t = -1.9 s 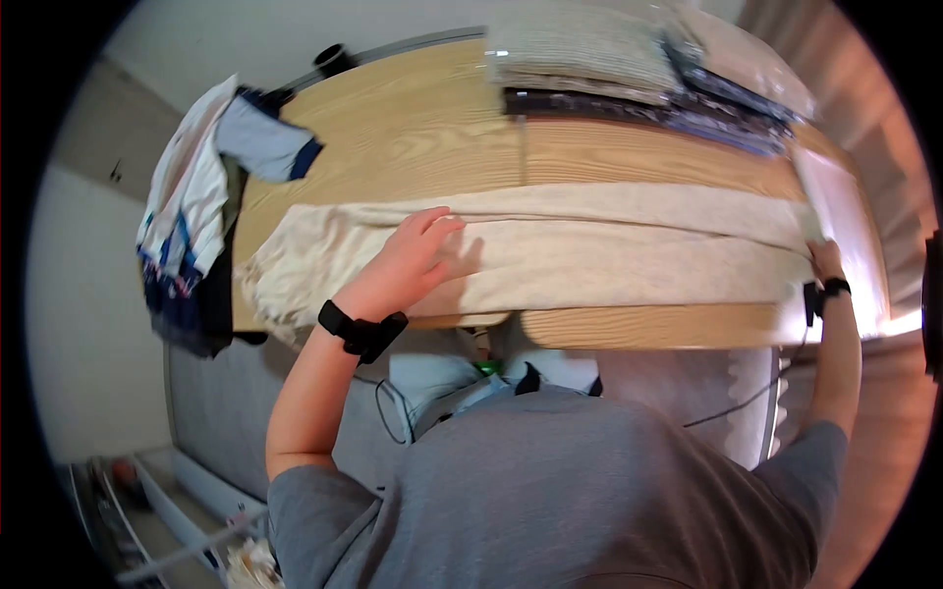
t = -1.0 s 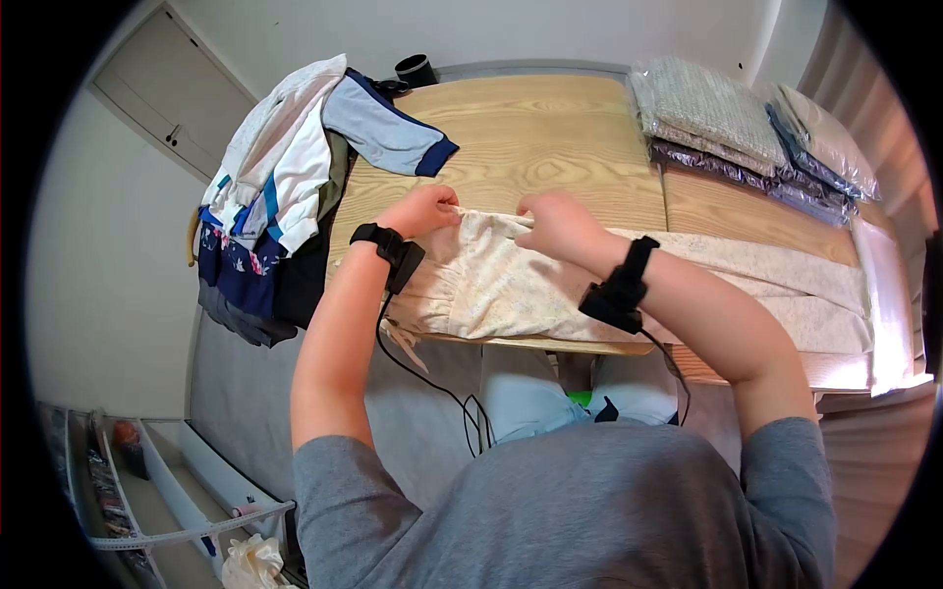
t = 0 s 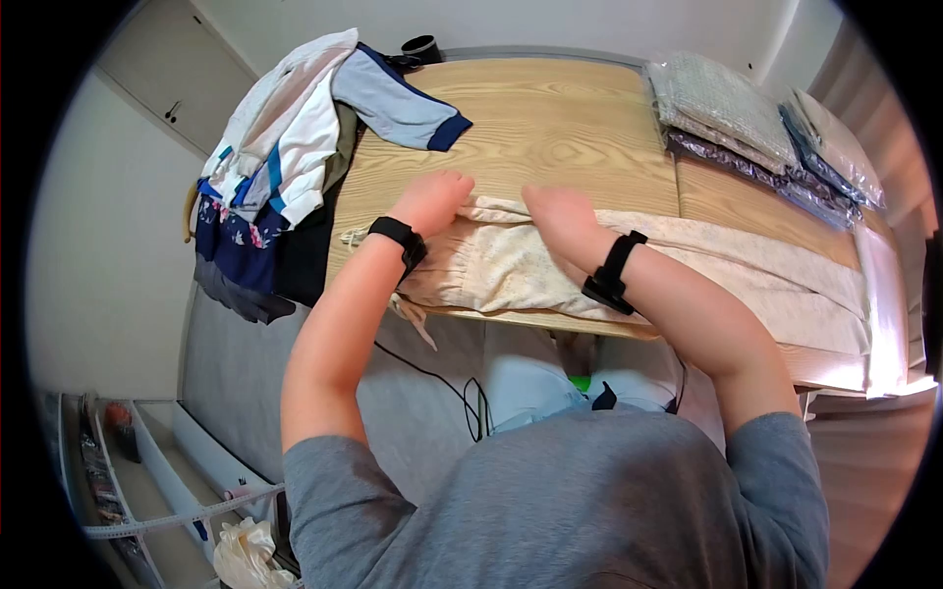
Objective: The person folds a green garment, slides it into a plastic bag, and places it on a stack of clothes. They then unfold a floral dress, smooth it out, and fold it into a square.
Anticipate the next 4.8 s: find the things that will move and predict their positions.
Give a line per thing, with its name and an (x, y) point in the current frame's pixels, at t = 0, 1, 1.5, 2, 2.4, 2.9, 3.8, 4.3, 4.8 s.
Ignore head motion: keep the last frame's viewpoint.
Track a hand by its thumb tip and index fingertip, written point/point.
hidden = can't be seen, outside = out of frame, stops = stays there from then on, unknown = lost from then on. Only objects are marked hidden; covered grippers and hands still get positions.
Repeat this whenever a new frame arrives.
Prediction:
cream floral dress: (637, 272) (641, 280) (600, 265) (612, 269) (617, 266) (664, 270) (707, 271) (714, 275) (713, 281)
left hand: (455, 200)/(460, 190) (441, 225)/(456, 207) (348, 245)/(335, 253) (419, 190)/(426, 223) (424, 207)/(438, 226) (548, 180)/(555, 174) (578, 304)/(574, 265) (587, 283)/(590, 229) (588, 284)/(598, 234)
right hand: (542, 208)/(538, 201) (600, 230)/(601, 188) (471, 267)/(487, 216) unknown

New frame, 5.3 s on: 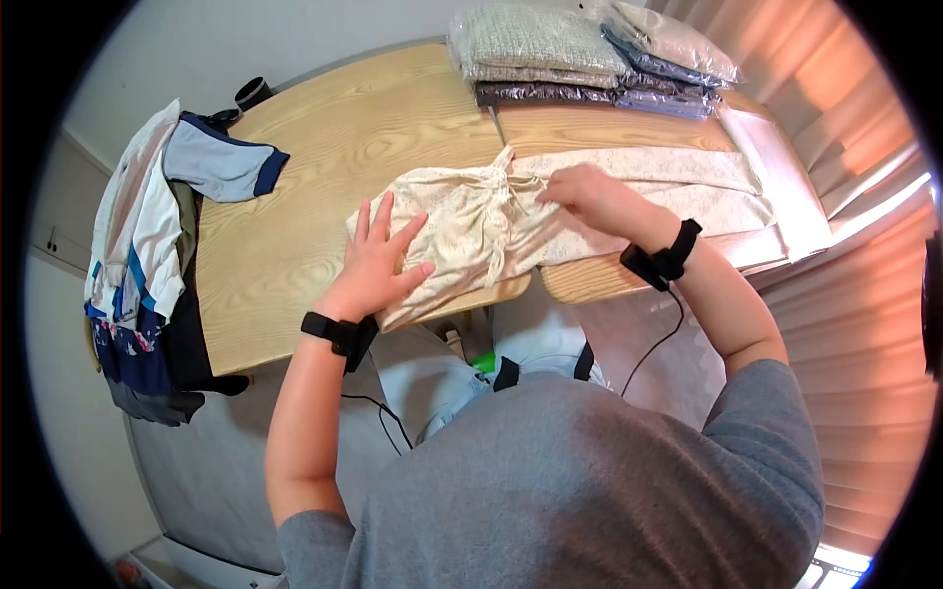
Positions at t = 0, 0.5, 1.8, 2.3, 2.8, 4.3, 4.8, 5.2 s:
cream floral dress: (545, 221) (548, 219) (530, 233) (566, 203) (666, 190) (658, 200) (630, 190) (628, 188)
right hand: (564, 204)/(546, 198) (508, 166)/(485, 154) (473, 195)/(477, 169) (482, 225)/(487, 186) (581, 219)/(563, 202) (636, 165)/(636, 142) (619, 151)/(599, 151) (608, 137)/(607, 155)

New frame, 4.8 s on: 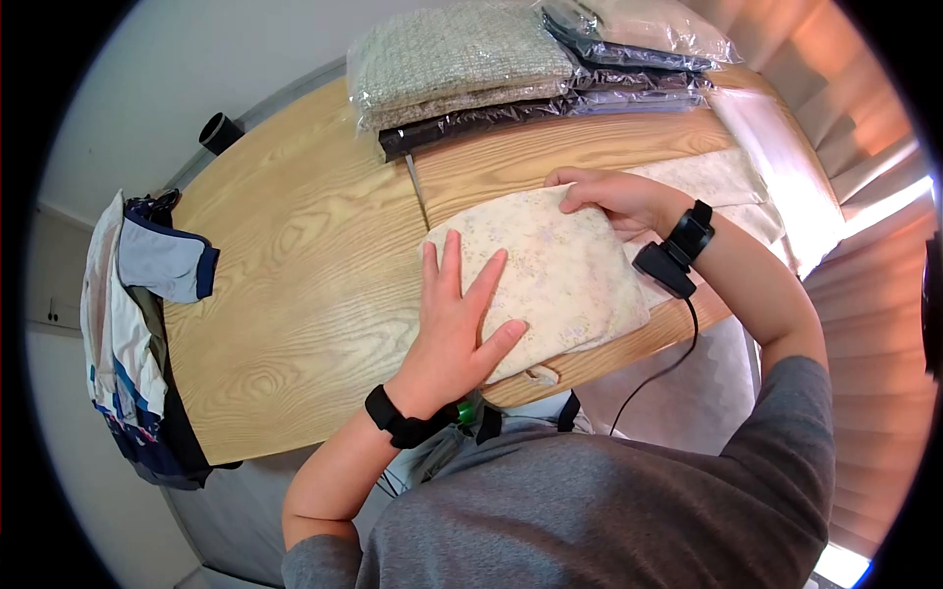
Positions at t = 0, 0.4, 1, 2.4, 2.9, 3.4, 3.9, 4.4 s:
cream floral dress: (578, 265) (572, 268) (576, 269) (696, 258) (703, 235) (697, 241) (564, 288) (527, 311)
left hand: (519, 325)/(499, 256) (525, 323)/(517, 261) (532, 329)/(530, 268) (620, 254)/(608, 227) unknown
right hand: (564, 202)/(540, 200) (538, 197)/(550, 207) (534, 182)/(520, 151) (608, 315)/(612, 282) (676, 284)/(648, 259) (666, 281)/(647, 255) (516, 369)/(521, 313) (525, 312)/(504, 293)

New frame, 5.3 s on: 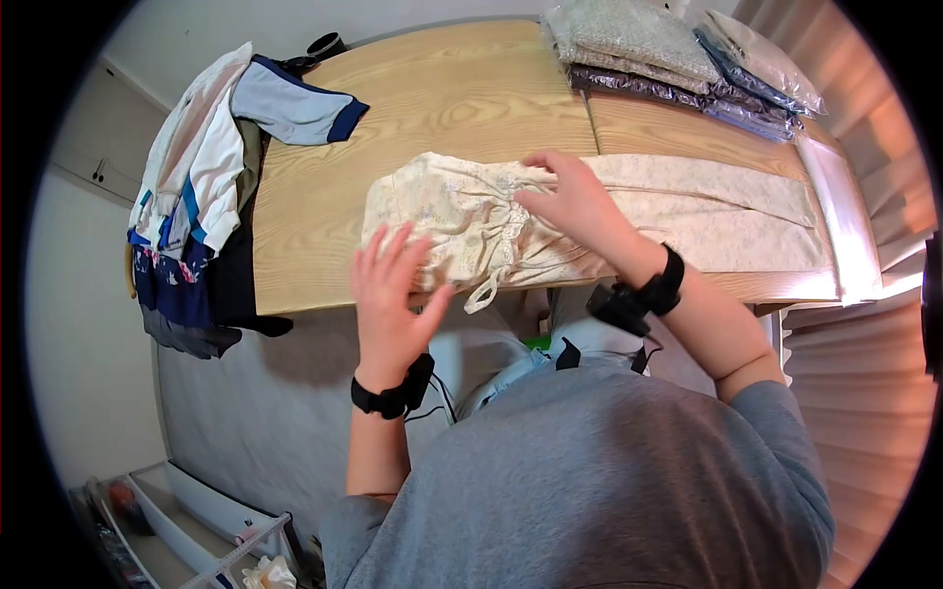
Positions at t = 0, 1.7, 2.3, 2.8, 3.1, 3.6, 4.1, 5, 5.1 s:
cream floral dress: (567, 236) (526, 204) (523, 218) (541, 208) (542, 223) (515, 230) (497, 224) (489, 220) (487, 221)
left hand: (429, 276)/(415, 231) (324, 197)/(354, 174) (401, 198)/(402, 192) (400, 236)/(399, 198) (436, 225)/(435, 192) (370, 303)/(357, 248) (371, 297)/(375, 281) (378, 270)/(378, 252) (378, 273)/(382, 255)
right hand: (518, 194)/(524, 172) (281, 215)/(305, 198) (273, 242)/(299, 224) (319, 198)/(326, 194) (448, 195)/(445, 196) (460, 188)/(460, 195) (423, 158)/(411, 172) (401, 164)/(394, 179) (397, 164)/(390, 179)

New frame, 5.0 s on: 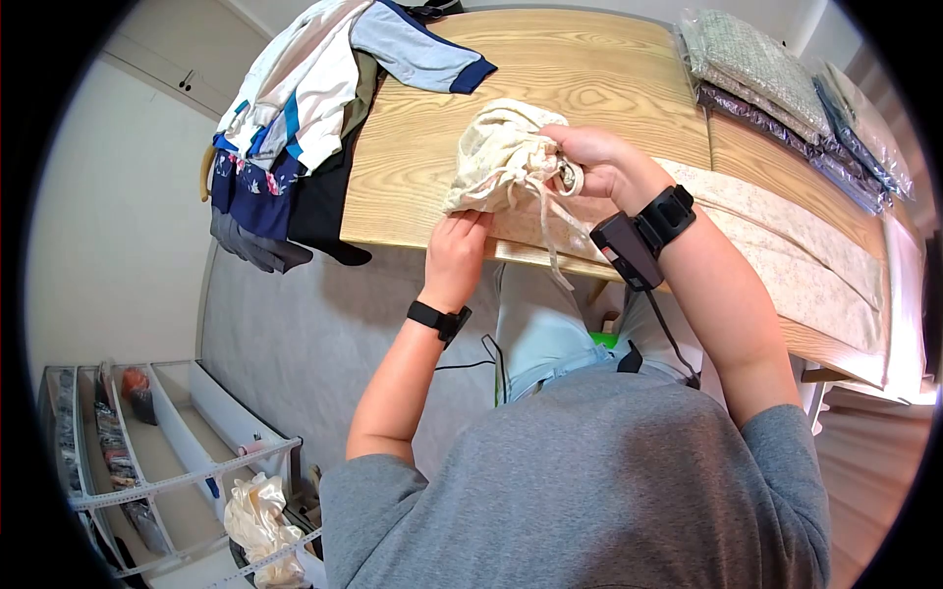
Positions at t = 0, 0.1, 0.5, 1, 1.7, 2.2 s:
cream floral dress: (604, 206) (602, 207) (629, 220) (651, 214) (664, 225) (722, 231)
left hand: (484, 225)/(488, 207) (482, 227)/(490, 211) (467, 226)/(474, 197) (477, 201)/(478, 179) (486, 182)/(483, 176) (637, 165)/(621, 133)
right hand: (531, 129)/(521, 142) (528, 128)/(519, 140) (576, 167)/(584, 168) (547, 201)/(572, 153) (538, 216)/(561, 165) (544, 249)/(590, 178)

